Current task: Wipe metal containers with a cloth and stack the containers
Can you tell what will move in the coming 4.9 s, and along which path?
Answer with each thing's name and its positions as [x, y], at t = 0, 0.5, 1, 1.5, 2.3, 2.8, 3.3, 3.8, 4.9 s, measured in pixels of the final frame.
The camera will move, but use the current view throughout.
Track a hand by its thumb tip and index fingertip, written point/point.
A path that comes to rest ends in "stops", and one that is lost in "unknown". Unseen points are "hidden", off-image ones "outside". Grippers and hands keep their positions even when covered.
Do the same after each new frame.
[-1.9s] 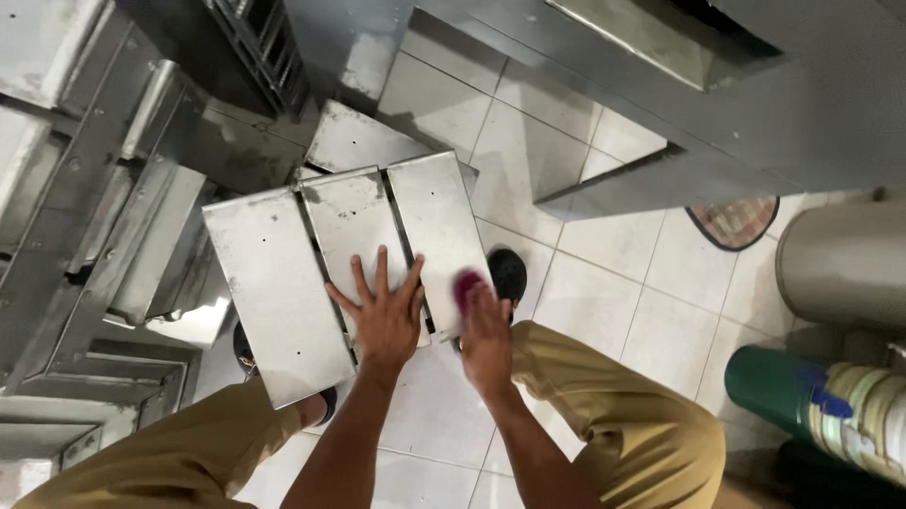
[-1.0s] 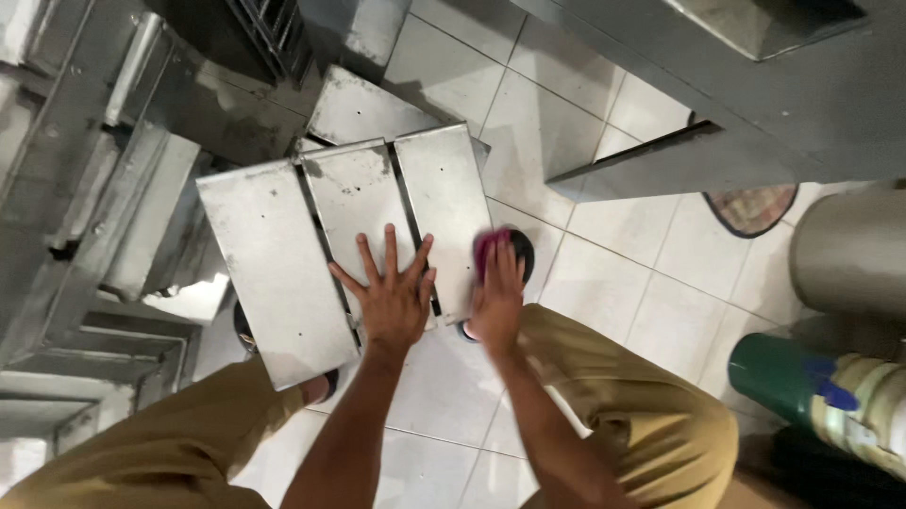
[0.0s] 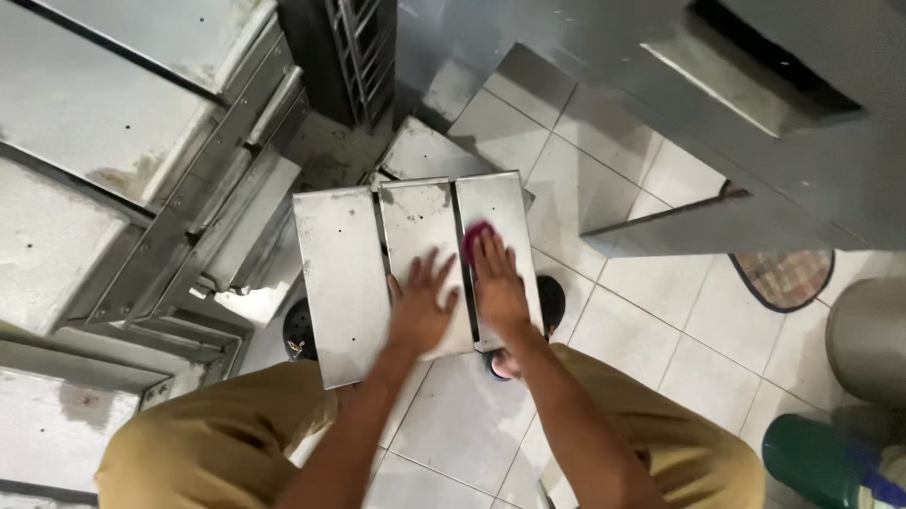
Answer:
magenta cloth: [478, 240] [439, 301] [408, 208] [394, 207] [451, 194] [439, 199] [437, 202] [422, 203] [441, 194]
left hand: [458, 298]/[458, 263] [404, 357]/[399, 297] [381, 360]/[403, 310] [387, 356]/[404, 306] [400, 374]/[408, 297] [400, 377]/[407, 298] [405, 378]/[407, 298] [400, 376]/[409, 298] [399, 367]/[406, 297]
right hand: [480, 288]/[475, 248] [445, 344]/[438, 310] [410, 248]/[403, 207] [401, 247]/[387, 210] [432, 230]/[447, 197] [421, 227]/[429, 195] [421, 239]/[422, 205] [417, 238]/[411, 203] [392, 219]/[435, 192]

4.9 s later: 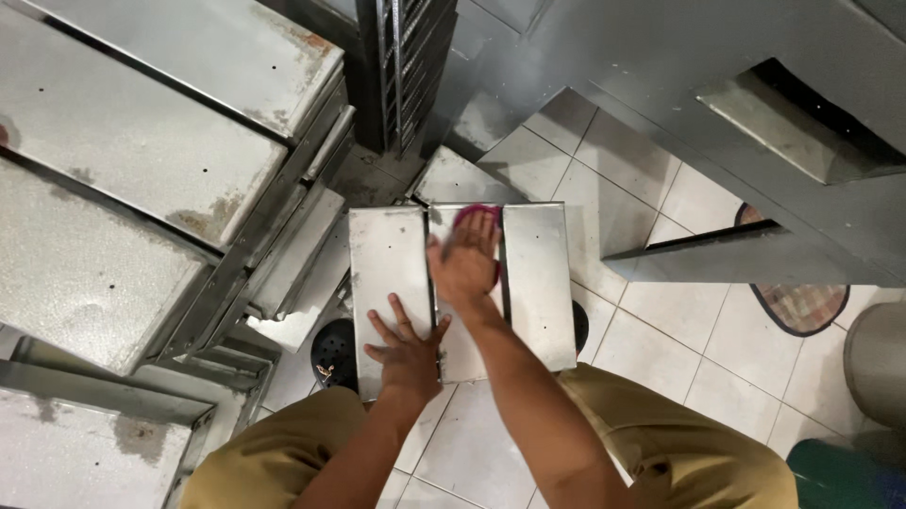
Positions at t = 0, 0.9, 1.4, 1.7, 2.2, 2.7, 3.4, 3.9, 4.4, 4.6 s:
magenta cloth: [477, 223] [459, 226] [481, 224] [467, 266] [467, 248] [439, 243] [488, 262] [493, 235] [481, 309] [473, 232]
left hand: [439, 396]/[444, 325] [451, 399]/[447, 327] [450, 393]/[445, 325] [448, 391]/[447, 327] [450, 398]/[445, 325] [452, 385]/[445, 326] [450, 386]/[445, 327] [449, 383]/[447, 327] stops
right hand: [429, 247]/[470, 221] [421, 261]/[453, 225] [453, 255]/[479, 224] [472, 300]/[473, 268] [457, 289]/[460, 253] [441, 276]/[426, 247] [478, 296]/[483, 265] [477, 271]/[486, 235] [471, 348]/[475, 315] [462, 277]/[469, 240]

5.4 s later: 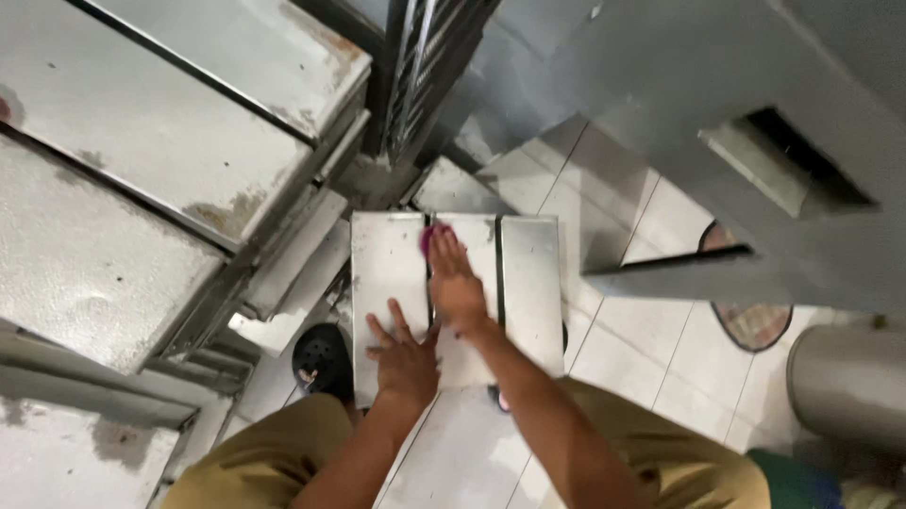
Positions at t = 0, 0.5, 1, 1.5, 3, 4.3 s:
magenta cloth: [436, 240] [446, 247] [445, 247] [446, 227] [444, 330] [446, 332]
left hand: [437, 375]/[435, 331] [437, 370]/[431, 325] [420, 387]/[403, 314] [426, 402]/[404, 315] [412, 407]/[409, 312] [418, 403]/[410, 310]
right hand: [436, 279]/[431, 243] [448, 291]/[440, 256] [440, 283]/[438, 251] [436, 267]/[439, 228] [438, 367]/[438, 333] [438, 374]/[440, 341]

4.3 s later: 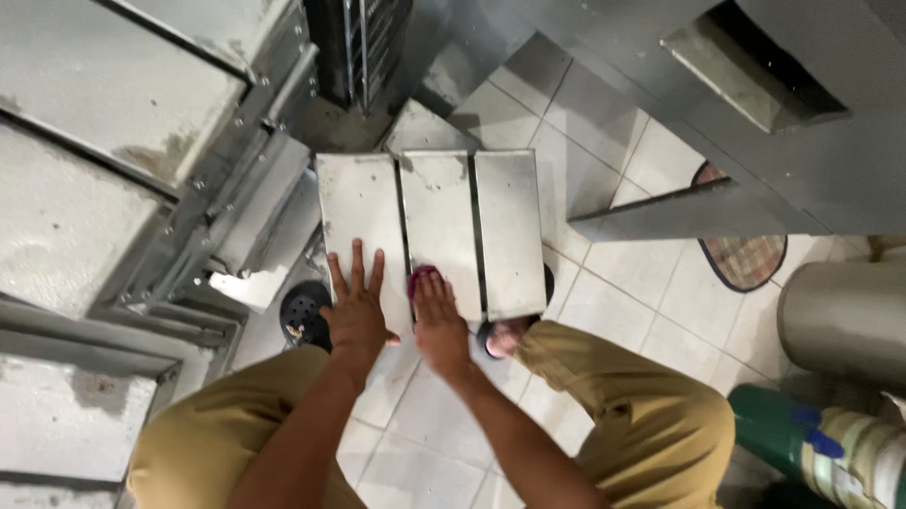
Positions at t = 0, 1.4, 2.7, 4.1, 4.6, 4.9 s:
magenta cloth: [423, 281] [343, 192] [353, 210] [360, 238] [362, 247] [369, 198]
left hand: [396, 349]/[381, 259] [405, 310]/[383, 268] [371, 212]/[324, 192] [386, 244]/[341, 220] [394, 255]/[348, 226] [403, 214]/[381, 175]
right hand: [418, 322]/[417, 289] [370, 219]/[360, 183] [499, 268]/[542, 222] stops

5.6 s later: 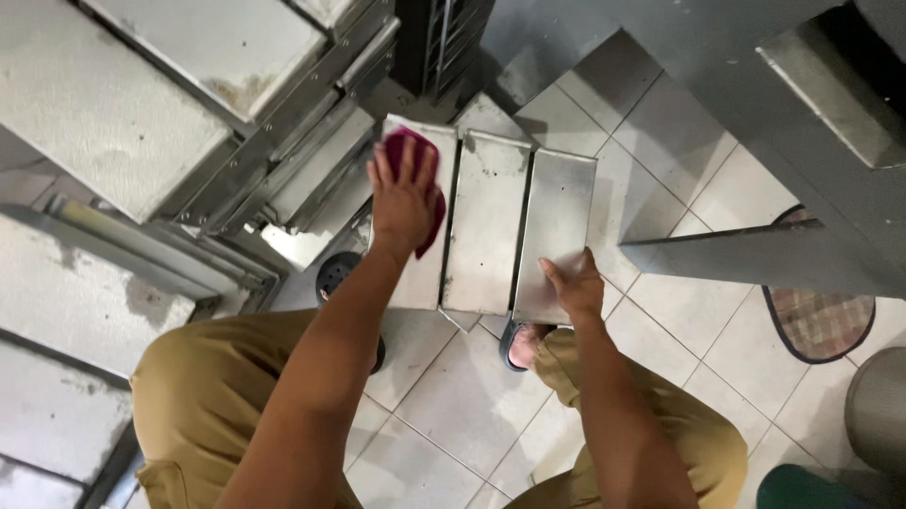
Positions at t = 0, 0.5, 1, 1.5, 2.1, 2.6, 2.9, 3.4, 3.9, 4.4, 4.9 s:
magenta cloth: [413, 175] [393, 173] [400, 270] [442, 229] [391, 256] [412, 286] [539, 273] [596, 288] [632, 349] [664, 271] [643, 290]
three-section metal loaf pan: [486, 223] [483, 224] [482, 225] [484, 225] [483, 227] [485, 234] [485, 230] [495, 234] [481, 346] [492, 297] [491, 292]
left hand: [440, 196]/[433, 157] [425, 187]/[404, 149] [420, 292]/[409, 253] [468, 251]/[460, 214] [416, 267]/[395, 230] [403, 256]/[398, 252] [373, 264]/[349, 265] [408, 292]/[373, 287] [370, 358]/[366, 380] [379, 336]/[348, 295] [413, 341]/[366, 226]
right hand: [542, 265]/[588, 255] [547, 264]/[586, 255] [543, 262]/[582, 250] [546, 264]/[585, 255] [546, 265]/[584, 253] [465, 284]/[484, 272] [536, 281]/[553, 272] [592, 283]/[593, 290] [618, 360]/[619, 373] [664, 290]/[656, 291] [616, 319]/[663, 293]

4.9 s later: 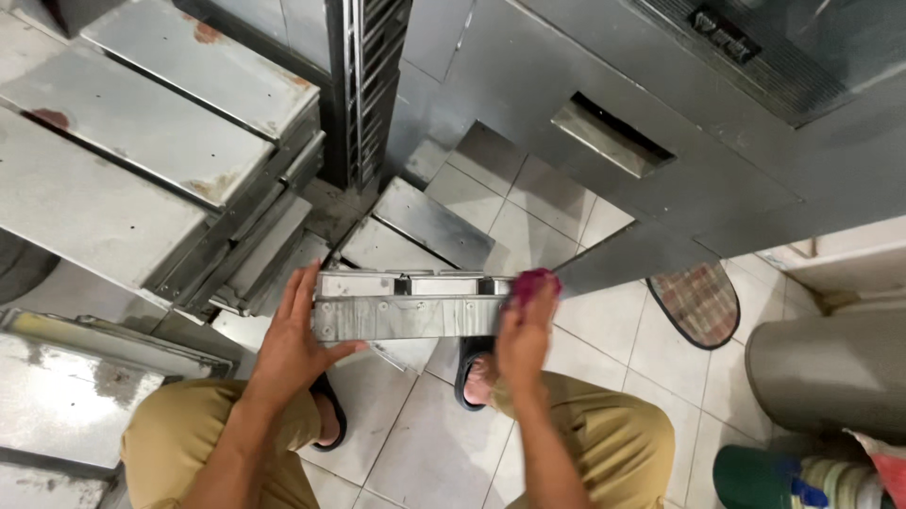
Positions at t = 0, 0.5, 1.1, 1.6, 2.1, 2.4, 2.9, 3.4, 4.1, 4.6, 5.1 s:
magenta cloth: [532, 288] [427, 286] [338, 299] [424, 312] [422, 318] [494, 286] [512, 282] [411, 288] [367, 302] [333, 312] [381, 315]
three-section metal loaf pan: [422, 305] [445, 299] [440, 298] [435, 309] [439, 311] [441, 311] [440, 310] [433, 307] [435, 310] [437, 303] [442, 302]
left hand: [367, 359]/[319, 271] [378, 357]/[333, 278] [351, 354]/[325, 283] [357, 367]/[318, 296] [358, 368]/[326, 305] [364, 367]/[327, 303] [371, 369]/[332, 298] [360, 368]/[327, 294] [354, 364]/[333, 293] [344, 365]/[329, 295] [354, 357]/[333, 291]
right hand: [520, 314]/[546, 288] [430, 332]/[439, 290] [339, 349]/[326, 315] [430, 337]/[423, 309] [441, 347]/[421, 328] [510, 312]/[499, 315] [508, 303]/[525, 297] [419, 327]/[409, 300] [370, 334]/[360, 319] [338, 358]/[323, 343] [397, 358]/[397, 343]

